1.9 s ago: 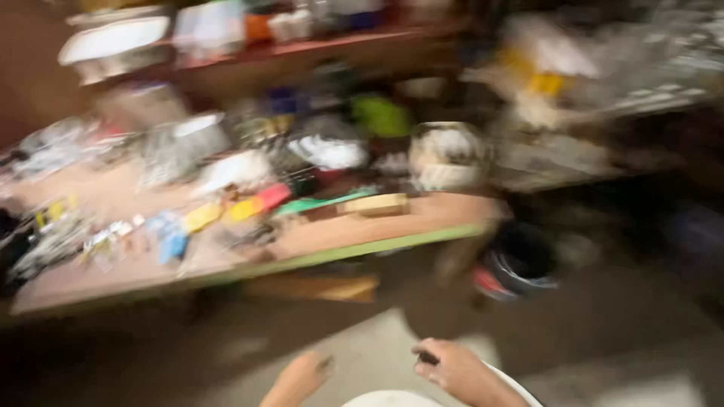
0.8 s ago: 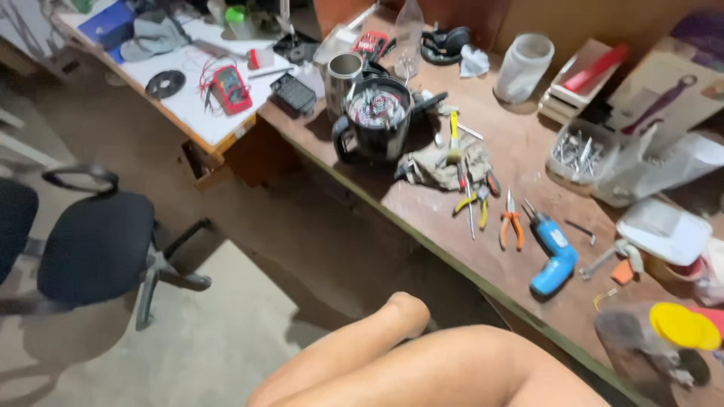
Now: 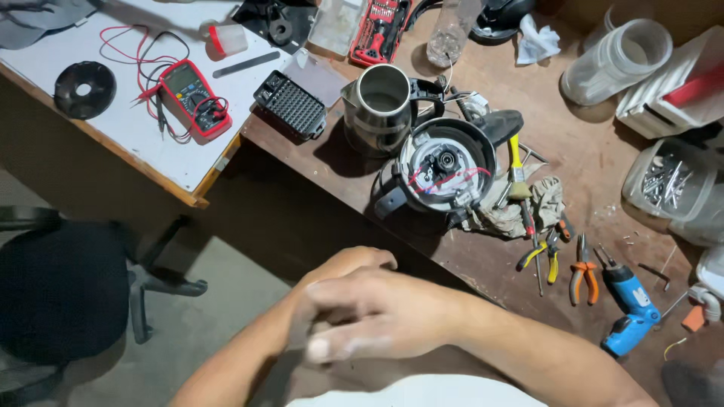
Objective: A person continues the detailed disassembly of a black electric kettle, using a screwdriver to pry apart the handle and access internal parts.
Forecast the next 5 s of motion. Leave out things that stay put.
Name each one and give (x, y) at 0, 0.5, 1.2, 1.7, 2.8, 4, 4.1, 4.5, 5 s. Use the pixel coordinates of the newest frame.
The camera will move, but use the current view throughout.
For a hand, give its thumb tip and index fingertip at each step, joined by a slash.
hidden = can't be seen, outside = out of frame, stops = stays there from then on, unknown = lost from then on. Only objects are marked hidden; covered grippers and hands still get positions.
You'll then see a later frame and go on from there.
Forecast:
black electric kettle: (445, 170) (451, 174) (458, 176) (427, 179) (446, 156) (446, 167) (452, 168) stops
orange-handled pliers: (584, 274) (584, 274) (584, 274) (584, 274) (584, 274) (588, 268) (564, 273) (460, 247) (462, 249)
left hand: (392, 287)/(393, 283) (415, 193)/(415, 182) (439, 195)/(446, 155) (404, 171)/(396, 185) (434, 191)/(438, 168) (435, 193)/(432, 168) (437, 194)/(435, 169) (447, 203)/(439, 177) (450, 207)/(444, 182)
right hand: (318, 361)/(311, 356) (509, 199)/(504, 195) (482, 199)/(484, 182) (455, 213)/(454, 199) (443, 187)/(444, 185) (577, 278)/(588, 279) (560, 289)/(554, 286) (453, 268)/(473, 288) (457, 271)/(481, 293)

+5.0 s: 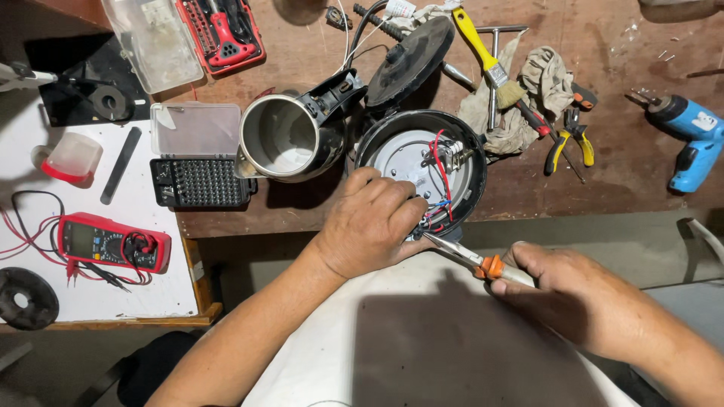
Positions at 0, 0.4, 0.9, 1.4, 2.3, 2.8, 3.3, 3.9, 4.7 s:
black electric kettle: (421, 172) (422, 172) (422, 170) (425, 169) (424, 171) (409, 162) (403, 153) stops
orange-handled pliers: (484, 266) (486, 265) (487, 266) (489, 265) (489, 260) (483, 271) (477, 280) (475, 244) (469, 252)
left hand: (445, 244)/(418, 211) (447, 245)/(419, 211) (448, 242)/(420, 211) (452, 243)/(422, 209) (451, 253)/(425, 213) (416, 240)/(409, 227) (420, 244)/(422, 210) (421, 226)/(414, 185) (424, 230)/(415, 187)
right hand: (492, 291)/(532, 300) (493, 293)/(540, 301) (496, 297)/(524, 301) (499, 295)/(540, 302) (482, 288)/(505, 290) (482, 280)/(501, 302) (480, 300)/(483, 302) (469, 258)/(475, 280) (473, 284)/(482, 284)

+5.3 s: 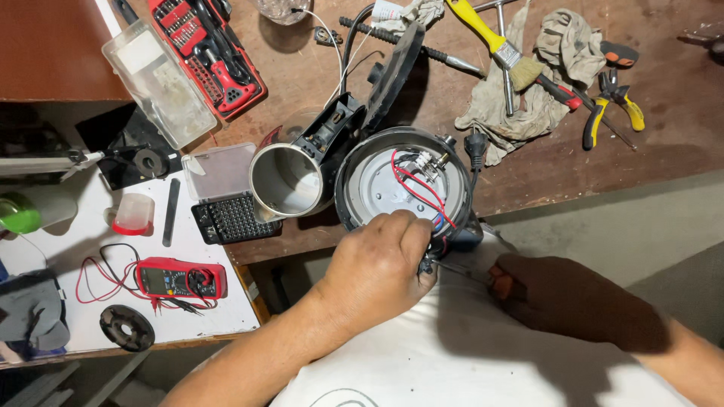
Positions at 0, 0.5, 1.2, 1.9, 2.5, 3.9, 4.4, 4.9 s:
black electric kettle: (404, 187) (372, 135) (383, 172) (392, 188) (440, 172) (448, 169) (444, 150) (444, 152)
orange-handled pliers: (493, 280) (552, 255) (506, 234) (497, 222) (526, 210) (547, 222) stops
gray kettle handle cover: (467, 234) (454, 153) (469, 197) (461, 206) hidden hidden hidden hidden
left hand: (420, 272)/(418, 246) (387, 268)/(378, 242) (422, 262)/(397, 197) (410, 265)/(399, 239) (436, 165)/(438, 157) (448, 218)/(443, 217) (457, 179)/(452, 198) (463, 180)/(470, 202)
right hand: (495, 294)/(511, 301) (547, 329)/(547, 340) (508, 266)/(486, 242) (506, 256)/(514, 254) (532, 242)/(525, 235) (569, 260)/(540, 221) (564, 257)/(543, 215) (564, 264)/(543, 217)

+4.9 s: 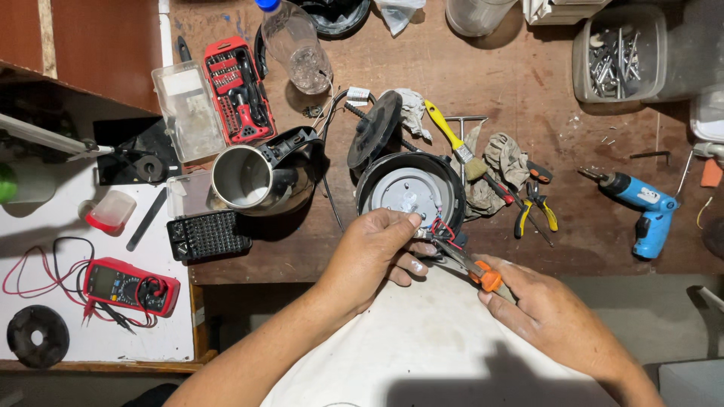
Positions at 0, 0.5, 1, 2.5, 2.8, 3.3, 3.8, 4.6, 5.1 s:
black electric kettle: (409, 199) (411, 204) (410, 204) (412, 192) (418, 201) (422, 199) (422, 200) (381, 193) (384, 172)
orange-handled pliers: (481, 272) (482, 278) (489, 282) (535, 318) (522, 291) (526, 237) (511, 189) (530, 193) (530, 193)
gray kettle handle cover: hidden hidden hidden hidden hidden hidden hidden (433, 213) (446, 183)
left hand: (419, 221)/(422, 240) (423, 224)/(423, 245) (427, 257)/(414, 245) (381, 270)/(358, 276) (400, 251)/(381, 240) (393, 221)/(390, 214) (396, 225)/(407, 208) (412, 272)/(400, 182) (425, 227)/(422, 149)
right hand: (486, 306)/(475, 270) (488, 309)/(481, 272) (495, 308)/(500, 294) (517, 336)/(529, 349) (511, 311)/(525, 291) (521, 259)/(524, 250) (495, 224)/(514, 195) (428, 235)/(428, 202) (441, 207)/(439, 174)

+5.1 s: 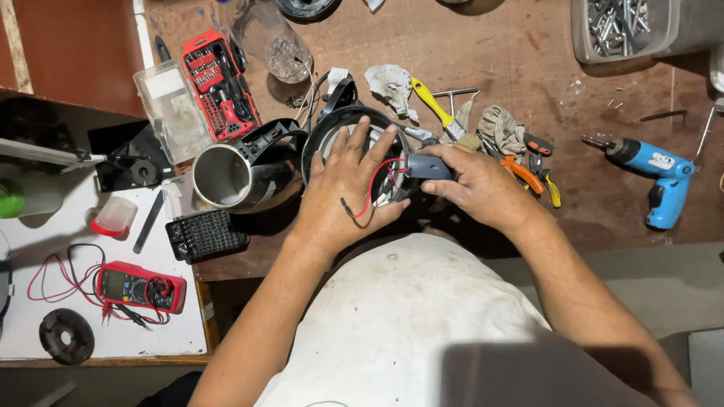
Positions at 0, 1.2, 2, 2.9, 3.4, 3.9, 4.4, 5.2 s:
black electric kettle: (360, 162) (381, 185) (369, 182) (390, 175) (384, 183) (380, 177) (382, 190) (371, 193)
orange-handled pliers: (518, 170) (518, 160) (538, 158) stops
black and orange screwdriver: (537, 145) (537, 145) (540, 125) (529, 178) (522, 171) (560, 136) (525, 119) (449, 160)
gray kettle handle cover: (430, 167) (445, 195) (445, 195) (445, 195) (445, 195) (445, 195) (495, 137) (514, 65)
left hand: (406, 216)/(395, 134) (422, 244)/(409, 179) (413, 240)/(401, 173) (435, 229)/(424, 166) (433, 240)/(418, 174) (419, 224)/(400, 171) (403, 247)/(389, 213) (385, 245)/(359, 214)
right hand: (422, 194)/(420, 159) (523, 180)/(533, 159) (532, 146)/(548, 134) (526, 193)/(514, 188) (513, 190)/(514, 188) (542, 174)/(536, 139) (511, 151)/(508, 128) (443, 193)/(428, 161)

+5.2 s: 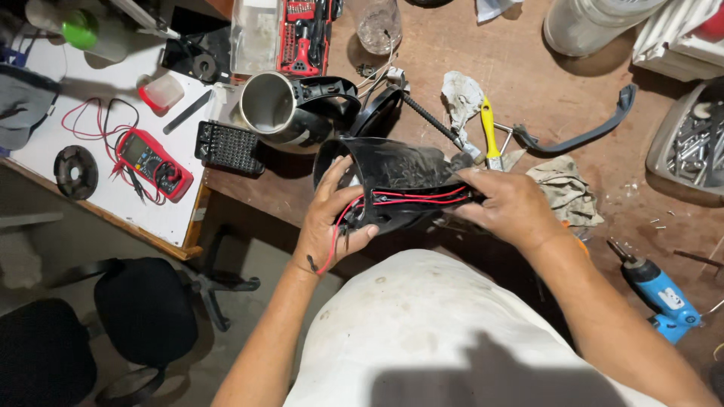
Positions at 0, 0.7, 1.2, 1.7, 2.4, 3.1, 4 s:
black electric kettle: (390, 183) (388, 181) (394, 187) (389, 172) (390, 165) (400, 164) (396, 167)
black and orange screwdriver: (475, 190) (429, 182) (482, 210) (470, 202) (447, 217) (465, 204) (463, 186)
left hand: (378, 233)/(370, 195) (330, 209)/(338, 198) (308, 242)/(299, 214) (398, 226)/(408, 194) (381, 208)/(377, 183) (394, 206)/(385, 181) (399, 210)/(387, 186)
right hand: (454, 217)/(456, 181) (421, 218)/(427, 180) (451, 219)/(491, 191) (453, 203)/(460, 191) (455, 224)/(440, 205) (477, 231)/(503, 227) (461, 190)/(486, 208)

